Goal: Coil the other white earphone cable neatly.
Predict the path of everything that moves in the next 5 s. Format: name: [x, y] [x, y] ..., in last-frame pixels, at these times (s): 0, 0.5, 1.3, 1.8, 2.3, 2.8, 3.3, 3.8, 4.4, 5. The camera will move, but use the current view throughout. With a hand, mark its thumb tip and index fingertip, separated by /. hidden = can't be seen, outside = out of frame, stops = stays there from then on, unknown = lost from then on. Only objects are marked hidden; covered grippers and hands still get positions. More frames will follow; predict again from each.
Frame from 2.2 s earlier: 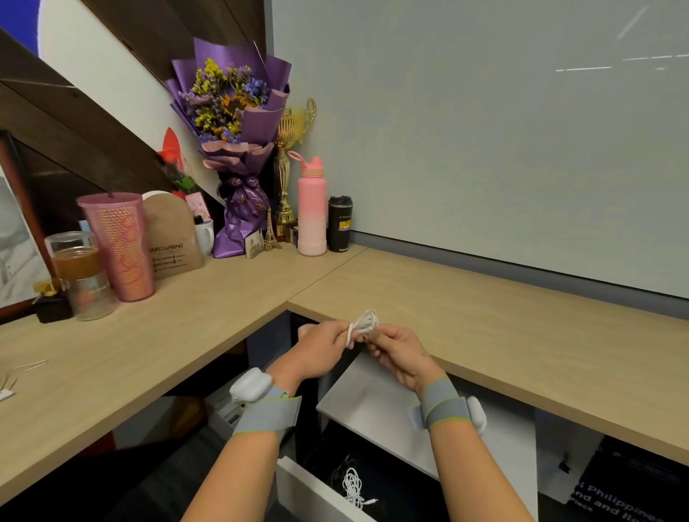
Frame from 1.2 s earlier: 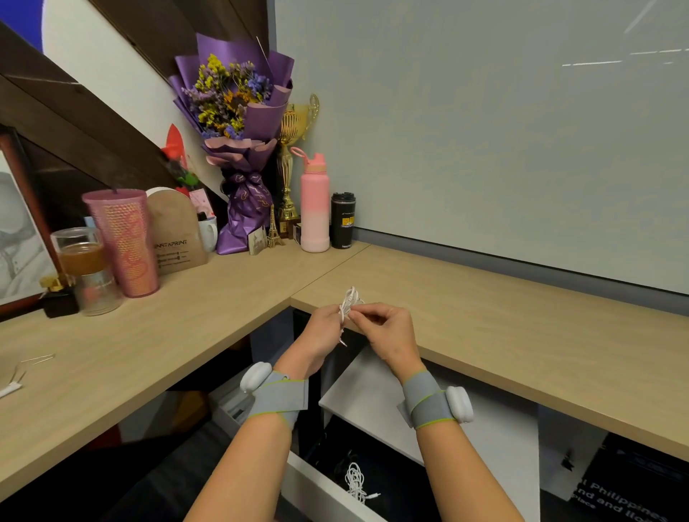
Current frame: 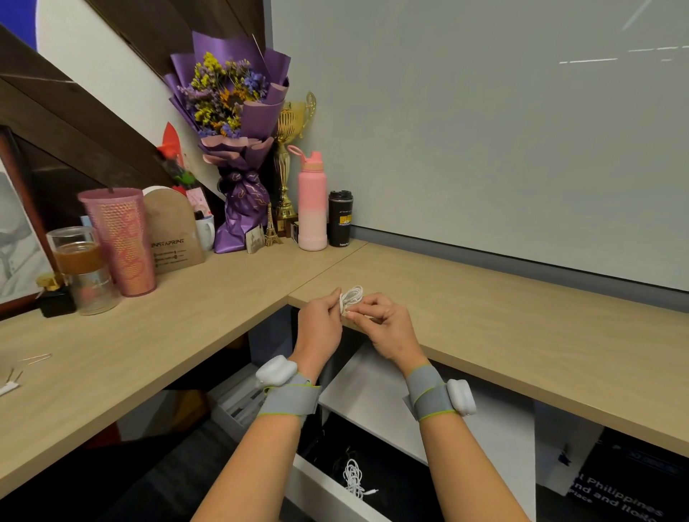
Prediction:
white earphone cable: [350, 299] [351, 304] [355, 305] [361, 307] [366, 316] [367, 310] [369, 312] [370, 313] [365, 306] [361, 317]
left hand: [337, 302]/[337, 286] [344, 313]/[342, 299] [347, 315]/[349, 298] [350, 314]/[348, 298] [353, 323]/[357, 310] [349, 300]/[353, 320] [364, 308]/[363, 311] [362, 313]/[361, 309] [351, 308]/[363, 312] [350, 311]/[354, 316]
right hand: [349, 315]/[346, 306] [347, 312]/[344, 309] [350, 309]/[349, 308] [359, 316]/[367, 311] [362, 324]/[377, 314] [364, 319]/[382, 300] [367, 319]/[374, 314] [368, 316]/[368, 310] [354, 294]/[364, 305] [353, 315]/[358, 309]

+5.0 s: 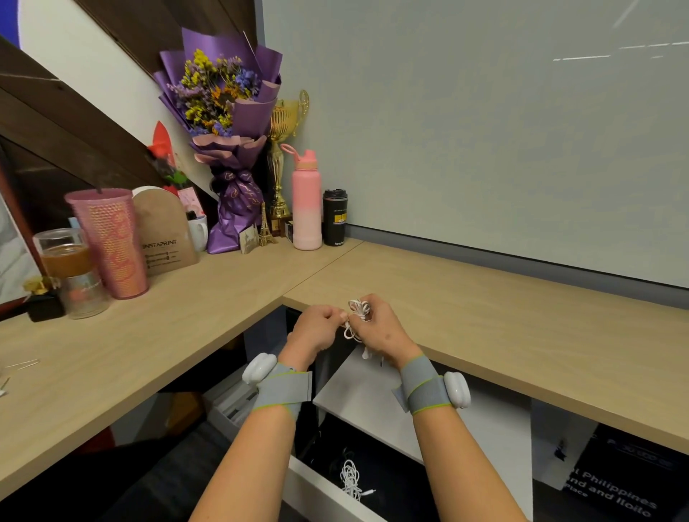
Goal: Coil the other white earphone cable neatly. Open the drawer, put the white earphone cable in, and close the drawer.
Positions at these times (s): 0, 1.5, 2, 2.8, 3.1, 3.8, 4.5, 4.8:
white earphone cable: [356, 317] [375, 429] [384, 494] [385, 513] [377, 509] [381, 505] [395, 477] [395, 477]
white earphone cable: [350, 479] [350, 479] [350, 479] [350, 479] [360, 502] [360, 500] [368, 465] [368, 465]
white cabinet drawer: [351, 509] [351, 509] [351, 509] [351, 509] [351, 509] [351, 509] outside outside
left hand: [345, 311]/[349, 316] [347, 402]/[351, 407] [361, 464]/[351, 462] [329, 457]/[332, 449] [367, 507]/[346, 488] [375, 487]/[363, 494] outside/[371, 438] [351, 505]/[363, 413]
right hand: [348, 315]/[353, 309] [364, 420]/[375, 418] [376, 494]/[386, 487] [382, 491]/[395, 503] [375, 508]/[391, 511] [382, 499]/[395, 513] [377, 492]/[404, 482] [356, 484]/[408, 436]

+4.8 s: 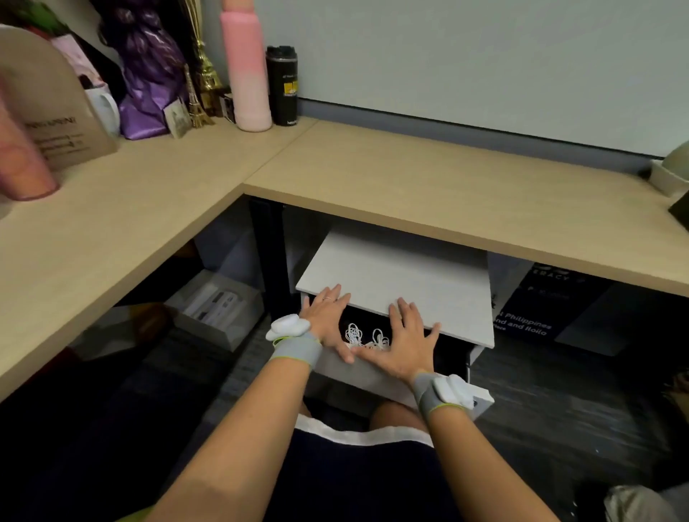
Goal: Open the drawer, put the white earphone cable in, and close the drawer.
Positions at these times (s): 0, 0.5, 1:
white cabinet drawer: [369, 369] [376, 344] [384, 333]
left hand: [350, 362]/[348, 290] [341, 330]/[338, 287] [344, 308]/[339, 291]
right hand: [353, 346]/[391, 303] [363, 333]/[384, 296] [371, 318]/[382, 300]

